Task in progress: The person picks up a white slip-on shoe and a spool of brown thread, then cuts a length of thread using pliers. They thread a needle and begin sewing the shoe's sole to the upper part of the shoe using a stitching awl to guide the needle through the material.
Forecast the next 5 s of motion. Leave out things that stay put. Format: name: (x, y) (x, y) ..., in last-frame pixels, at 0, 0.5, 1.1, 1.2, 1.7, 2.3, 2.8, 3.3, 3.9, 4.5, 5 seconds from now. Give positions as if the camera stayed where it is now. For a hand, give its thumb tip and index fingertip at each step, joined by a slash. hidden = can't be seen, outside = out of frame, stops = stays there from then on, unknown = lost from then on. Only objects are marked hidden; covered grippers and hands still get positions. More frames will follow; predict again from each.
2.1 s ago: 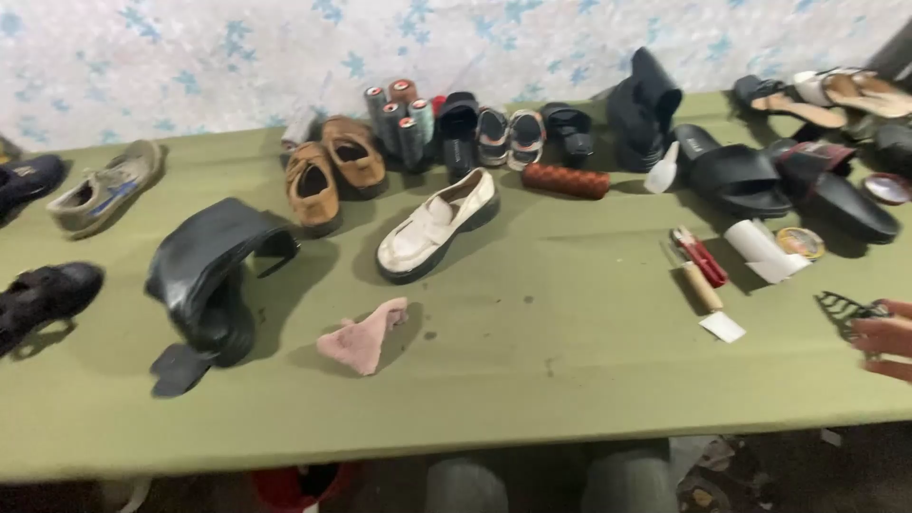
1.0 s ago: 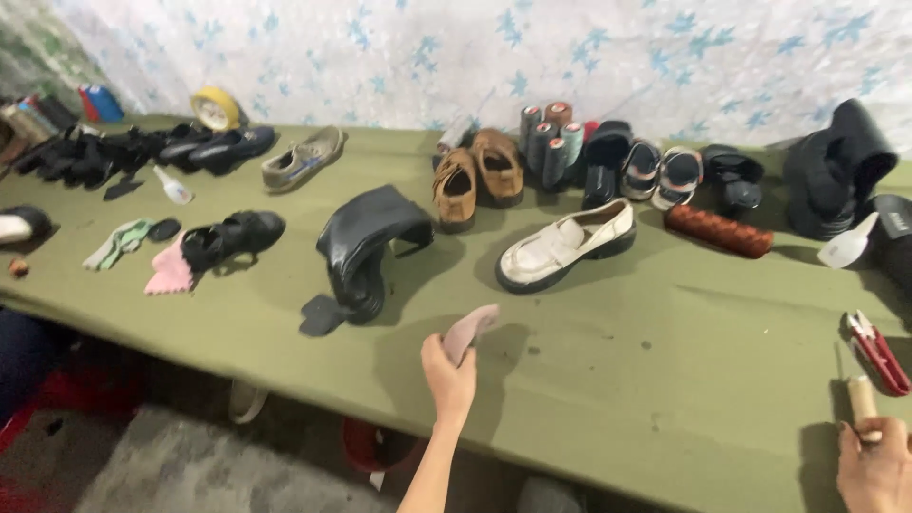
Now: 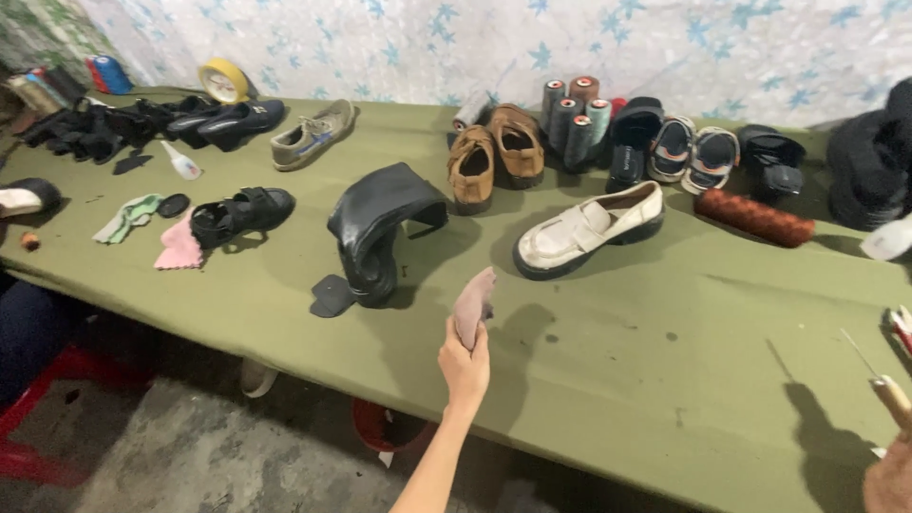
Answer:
white slip-on shoe: (589, 231) (589, 231) (589, 231) (589, 231) (589, 231) (589, 231) (601, 231) (604, 246) (699, 349) (702, 332) (677, 305)
wooden-handled stitching awl: (891, 398) (870, 409) (881, 407) (891, 410) (888, 401) outside (876, 407) (892, 405) outside outside (881, 399)
dusty pink cloth: (475, 305) (517, 312) (479, 286) (464, 263) (601, 315) outside outside stops
left hand: (480, 330)/(468, 325) (501, 321)/(492, 314) (453, 293)/(453, 283) (449, 271)/(443, 264) (592, 327)/(594, 310) (601, 304)/(570, 258) (574, 281)/(535, 225) (571, 286)/(552, 237) (609, 316)/(628, 318) (622, 336)/(627, 302) (631, 345)/(604, 285)
right hand: outside/(893, 384) (876, 441)/(895, 422) (884, 429)/(907, 424) (888, 429)/(911, 424) (865, 428)/(888, 404) outside (873, 426)/(901, 416) (893, 424)/(908, 416) (908, 429)/outside outside (872, 414)/(892, 403)

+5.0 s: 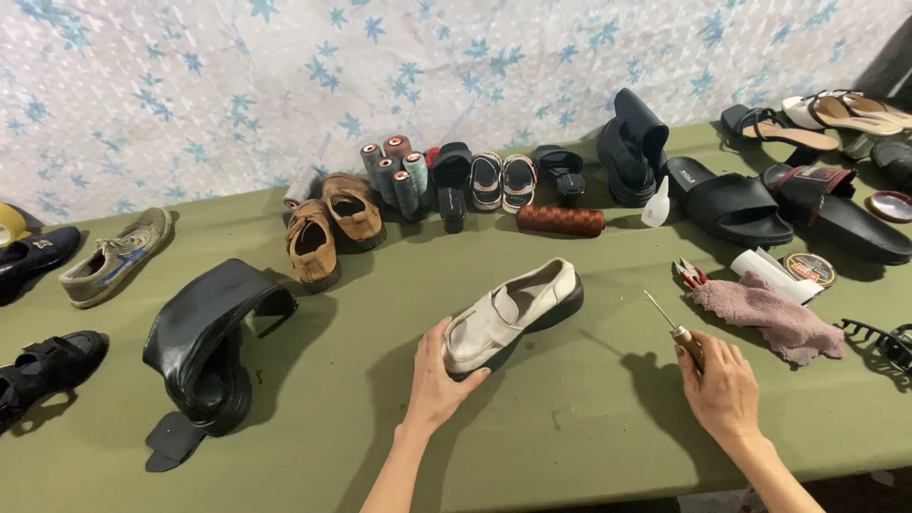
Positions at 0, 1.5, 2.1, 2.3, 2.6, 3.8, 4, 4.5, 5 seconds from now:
white slip-on shoe: (513, 318) (535, 343) (513, 321) (521, 317) (523, 322) (579, 376) (534, 325) (480, 319) (480, 337)
wooden-handled stitching awl: (683, 338) (724, 338) stops
left hand: (488, 369)/(450, 321) (476, 377)/(461, 328) (493, 376)/(446, 322) (510, 356)/(463, 302) (531, 296)/(520, 274) (534, 363)/(551, 355) (508, 318)/(495, 302) (493, 349)/(486, 325) (501, 376)/(490, 365)
right hand: (683, 352)/(692, 337) (621, 354)/(614, 332) (607, 358)/(595, 349) (606, 358)/(597, 348) (607, 357)/(598, 350) (600, 376)/(593, 349) (615, 363)/(603, 349) (609, 354)/(601, 349) (606, 356)/(600, 353)

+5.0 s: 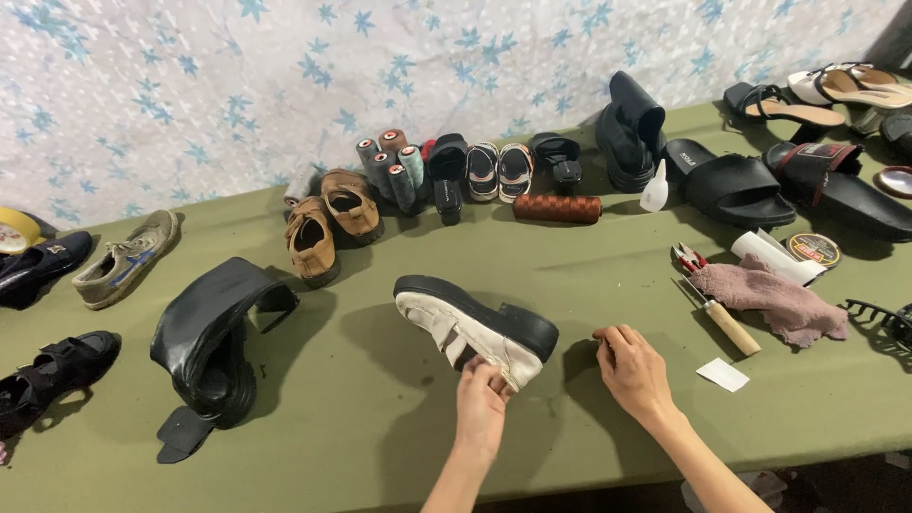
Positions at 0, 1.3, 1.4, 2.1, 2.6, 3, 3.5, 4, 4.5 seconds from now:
white slip-on shoe: (476, 328) (469, 339) (472, 339) (512, 332) (498, 338) stops
spool of brown thread: (557, 208) (557, 208) (557, 208) (557, 208) (557, 208) (557, 208) (556, 209) (560, 225) (558, 276)
left hand: (497, 366)/(486, 355) (540, 344)/(536, 349) (545, 339)/(541, 354) (477, 319)/(470, 294) (397, 326)/(401, 322) (385, 328)/(401, 323) (390, 327)/(404, 323) (392, 325)/(406, 320) (479, 316)/(468, 293)
right hand: (605, 344)/(598, 341) (564, 348)/(551, 328) (573, 349)/(560, 322) (606, 329)/(596, 310) (592, 231)/(594, 201) (576, 242)/(581, 206) (577, 235)/(586, 190) (570, 245)/(591, 234) (593, 287)/(572, 289)

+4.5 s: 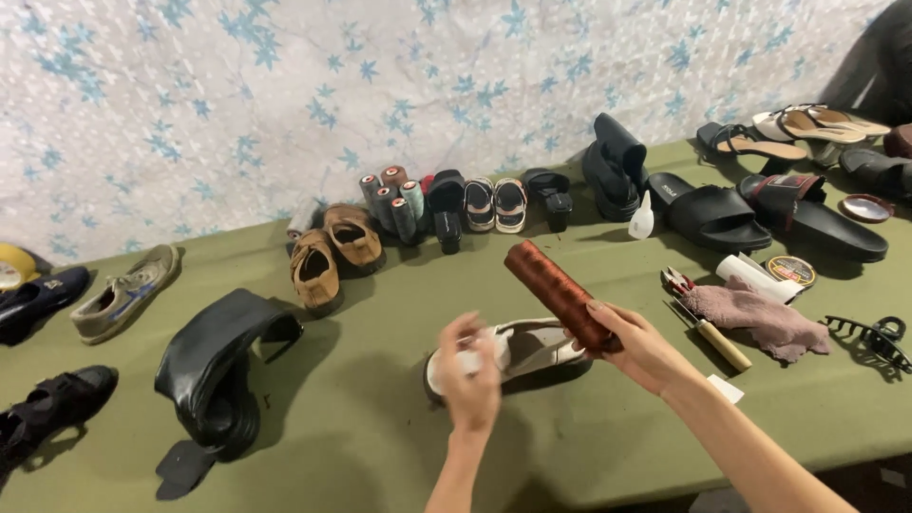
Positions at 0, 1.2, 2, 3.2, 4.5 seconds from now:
spool of brown thread: (560, 295) (571, 290) (568, 316) (559, 317) (566, 311)
left hand: (487, 335)/(475, 314) (539, 313)/(550, 317) (516, 307)/(530, 309) (444, 216)/(458, 216) (293, 210)/(315, 217)
right hand: (592, 307)/(571, 310) (593, 318)/(594, 278) (583, 354)/(587, 313) (581, 345)/(588, 311) (573, 344)/(584, 303)

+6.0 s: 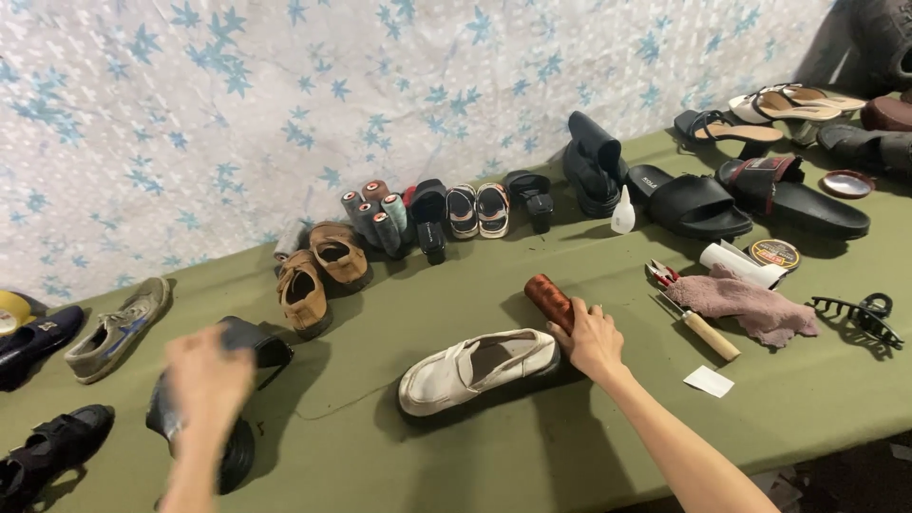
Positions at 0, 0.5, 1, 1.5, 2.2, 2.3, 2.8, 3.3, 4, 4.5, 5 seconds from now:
spool of brown thread: (554, 305) (561, 287) (551, 287) (556, 301) stops
red thread snips: (663, 274) (663, 274) (663, 274) (663, 274) (663, 274) (663, 274) (663, 274) (663, 274) (639, 264) (575, 313) (570, 303)
dusty pink cloth: (745, 308) (745, 308) (745, 308) (767, 309) (769, 264) (747, 277) (776, 313) (793, 311) (774, 310) stops
left hand: (251, 355)/(236, 330) (560, 314)/(535, 293) (556, 307)/(552, 310) (548, 308)/(552, 305) (543, 304)/(547, 312) (544, 306)/(547, 309) (541, 306)/(546, 305) (538, 302)/(544, 307) (538, 301)/(544, 300) (539, 298)/(544, 297) (531, 297)/(533, 293)
right hand: (551, 322)/(575, 306) (555, 327)/(578, 296) (550, 331)/(572, 302) (671, 296)/(676, 274) (778, 265)/(797, 256) (746, 272)/(760, 256) (686, 297)/(694, 282) (742, 299)/(746, 299) (667, 286)/(672, 282) (587, 333)/(575, 340) (580, 312)/(580, 328)

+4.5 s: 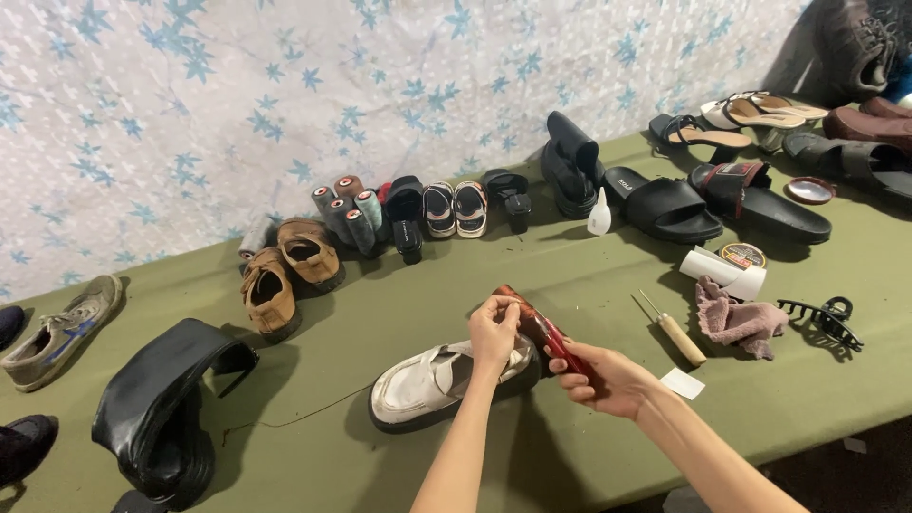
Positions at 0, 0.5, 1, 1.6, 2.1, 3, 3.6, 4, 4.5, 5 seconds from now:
spool of brown thread: (529, 319) (529, 319) (529, 319) (529, 319) (529, 319) (529, 319) (529, 319) (537, 306) (650, 232) (683, 253)
red thread snips: (556, 343) (551, 333) (556, 322) (559, 321) (557, 322) (554, 313) (573, 292) (554, 295) (671, 227) (702, 248)
left hand: (515, 307)/(520, 305) (507, 305)/(509, 300) (499, 303)/(501, 302) (496, 304)/(497, 304) (492, 303)/(493, 303) stops
right hand: (563, 344)/(551, 351) (556, 322)/(556, 338) (548, 312)/(558, 330) (538, 315)/(554, 331) (536, 314)/(553, 331) (541, 314)/(542, 326) (564, 317)/(576, 290) (561, 331)/(567, 301) (631, 275)/(667, 266) (657, 285)/(697, 283)

